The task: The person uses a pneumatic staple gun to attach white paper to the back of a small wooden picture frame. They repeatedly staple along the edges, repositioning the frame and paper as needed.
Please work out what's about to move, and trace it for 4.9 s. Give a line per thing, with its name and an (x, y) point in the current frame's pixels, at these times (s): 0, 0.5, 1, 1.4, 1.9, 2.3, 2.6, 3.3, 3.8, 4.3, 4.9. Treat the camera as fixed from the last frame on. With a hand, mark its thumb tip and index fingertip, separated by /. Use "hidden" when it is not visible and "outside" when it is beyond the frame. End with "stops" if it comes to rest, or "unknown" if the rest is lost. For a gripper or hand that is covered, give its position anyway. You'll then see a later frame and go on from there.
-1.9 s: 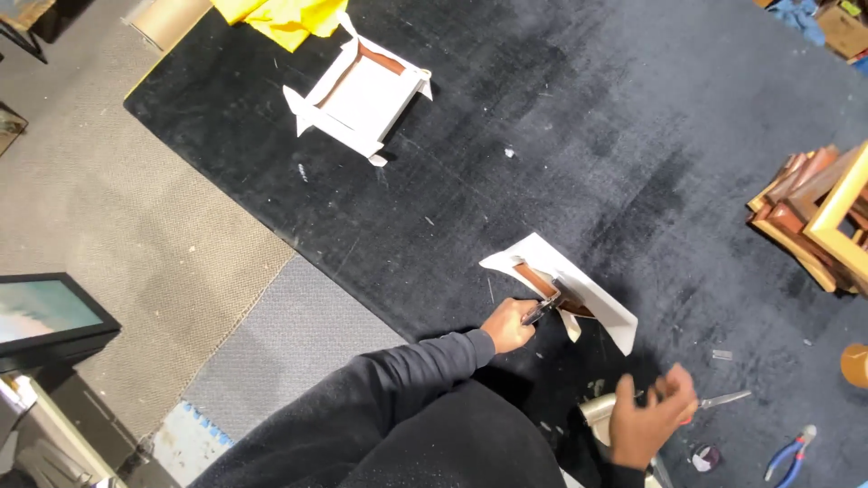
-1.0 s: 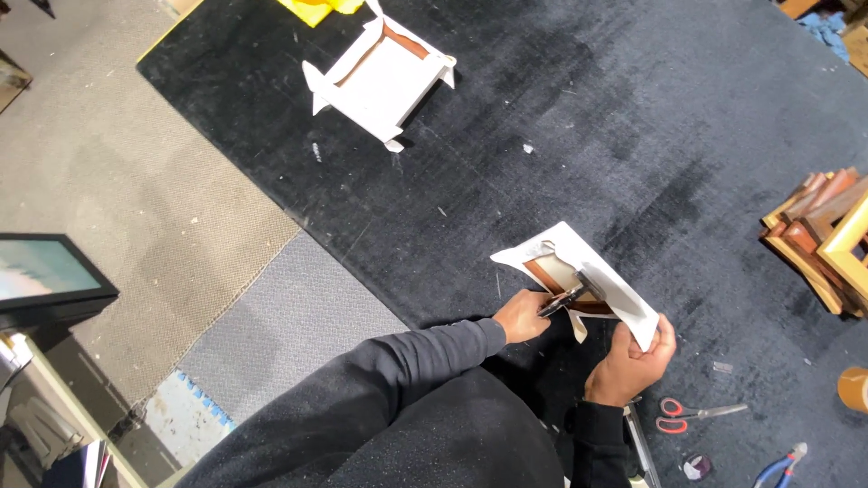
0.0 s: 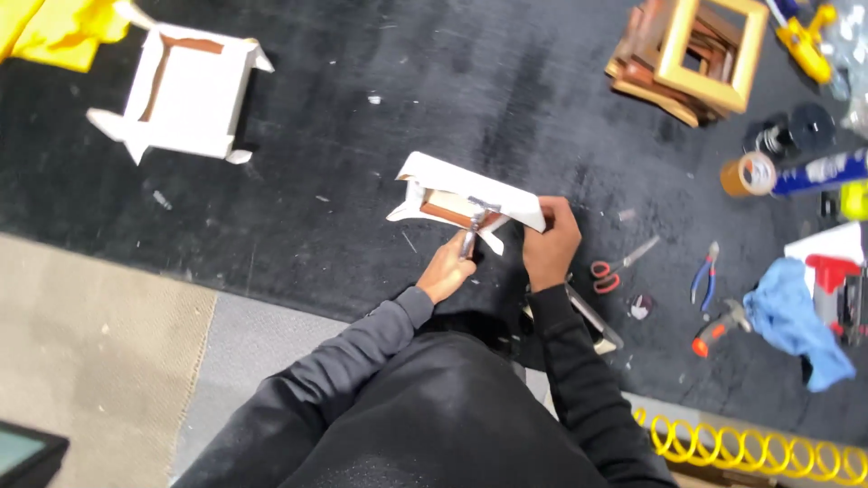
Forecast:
metal canvas stretching pliers: (473, 230) (494, 235) (490, 242) (491, 243) (494, 240) (499, 239) (500, 241) (497, 227) (491, 237) (492, 230) (487, 228)
pneumatic staple gun: (580, 319) (580, 319) (580, 319) (580, 319) (580, 319) (580, 319) (580, 319) (580, 319) (572, 312) (545, 286) (522, 256)
left hand: (471, 267)/(471, 254) (489, 269)/(489, 266) (484, 266)/(484, 266) (482, 267)/(482, 266) (482, 265)/(483, 266) (487, 266)/(484, 268) (489, 266)/(483, 270) (489, 253)/(491, 254) (481, 259)/(482, 258) (477, 262)/(478, 264) (481, 266)/(485, 264)
right hand: (528, 209)/(534, 203) (535, 205)/(536, 202) (535, 219)/(538, 214) (539, 215)/(536, 208) (538, 213)/(533, 206) (561, 227)/(558, 237) (551, 206)/(541, 214) (549, 267)/(559, 239) (546, 338)/(567, 306) (514, 325)/(541, 285) (496, 283)/(517, 270)

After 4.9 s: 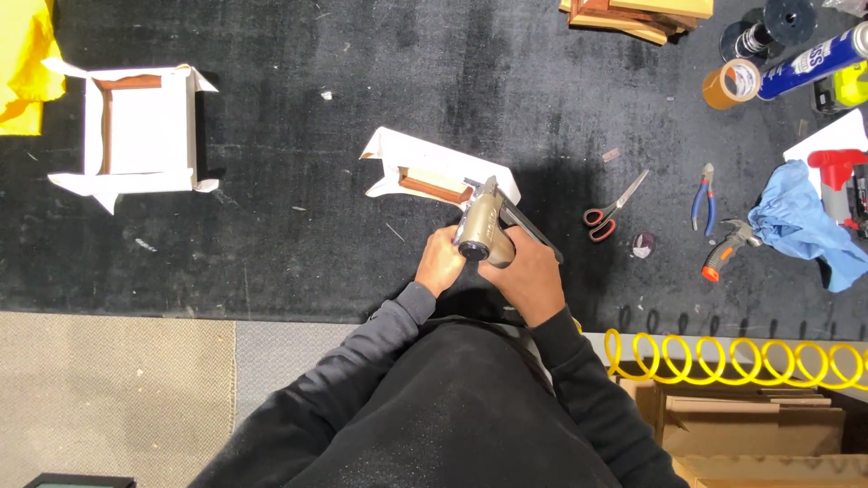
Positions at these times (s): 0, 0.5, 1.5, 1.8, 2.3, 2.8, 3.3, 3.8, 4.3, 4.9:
metal canvas stretching pliers: (465, 206) (442, 221) (438, 207) (441, 208) (449, 211) (458, 210) (409, 226) (365, 158) (348, 149) (348, 141)
pneumatic staple gun: (498, 230) (511, 262) (470, 228) (472, 230) (501, 250) (557, 259) (579, 257) stops
left hand: (467, 245)/(471, 243) (447, 262)/(447, 251) (452, 222)/(448, 229) (449, 225)/(444, 231) (448, 232)/(452, 229) (458, 239)/(454, 244) (419, 254)/(420, 248) (392, 174)/(377, 166) (382, 167)/(371, 157) (371, 164)/(367, 158)
right hand: (480, 263)/(499, 244) (499, 298)/(513, 245) (463, 269)/(478, 234) (463, 271)/(481, 237) (494, 292)/(508, 243) (544, 271)/(565, 242) (459, 195)/(432, 150) (455, 175)/(432, 141) stops

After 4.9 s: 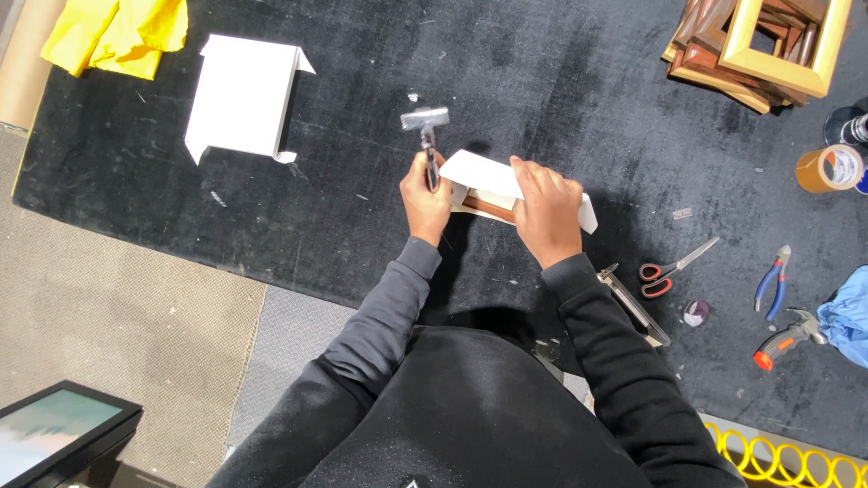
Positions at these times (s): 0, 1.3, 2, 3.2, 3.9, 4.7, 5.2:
metal canvas stretching pliers: (429, 144) (477, 205) (489, 205) (478, 197) (471, 193) (470, 203) (470, 204)
left hand: (444, 170)/(441, 164) (476, 252)/(482, 215) (486, 259)/(486, 230) (481, 248)/(482, 222) (473, 239)/(474, 224) (467, 232)/(470, 230) (466, 233)/(467, 232)
right hand: (523, 196)/(513, 159) (522, 184)/(527, 188) (519, 179)/(527, 175) (521, 177)/(529, 175) (515, 182)/(523, 179) (515, 184)/(522, 183) (577, 279)/(587, 258)

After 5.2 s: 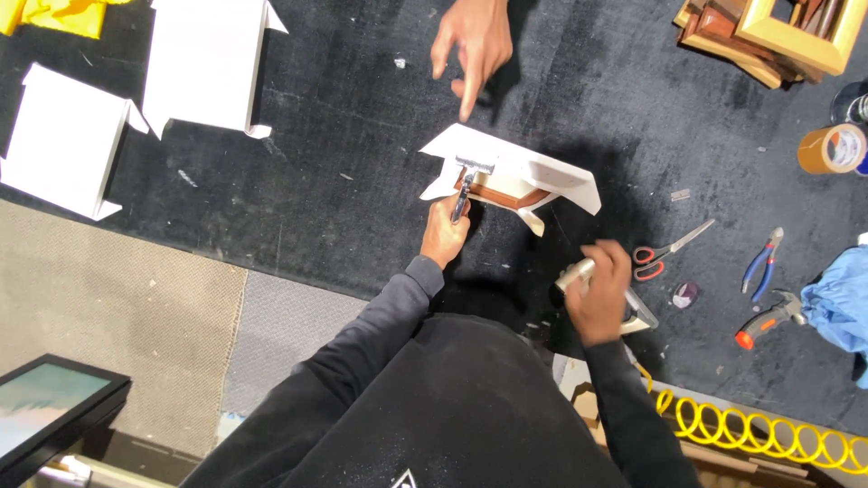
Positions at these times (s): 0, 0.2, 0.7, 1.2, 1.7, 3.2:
small wooden frame wrapped in white canvas: (510, 169) (510, 169) (510, 172) (512, 176) (499, 164) (465, 240)
metal canvas stretching pliers: (465, 188) (464, 187) (464, 190) hidden hidden (406, 324)
pneumatic staple gun: (602, 291) (599, 288) (541, 306) (476, 238) (475, 224) (616, 309)
left hand: (461, 219)/(462, 219) (459, 223)/(460, 224) (457, 227)/(460, 228) (459, 228)/(463, 234) (456, 233)/(458, 236) (406, 369)/(411, 349)
right hand: (576, 270)/(587, 249) (586, 332)/(606, 297) (548, 343)/(540, 299) (469, 281)/(481, 232) (485, 260)/(493, 227) (504, 258)/(485, 257)

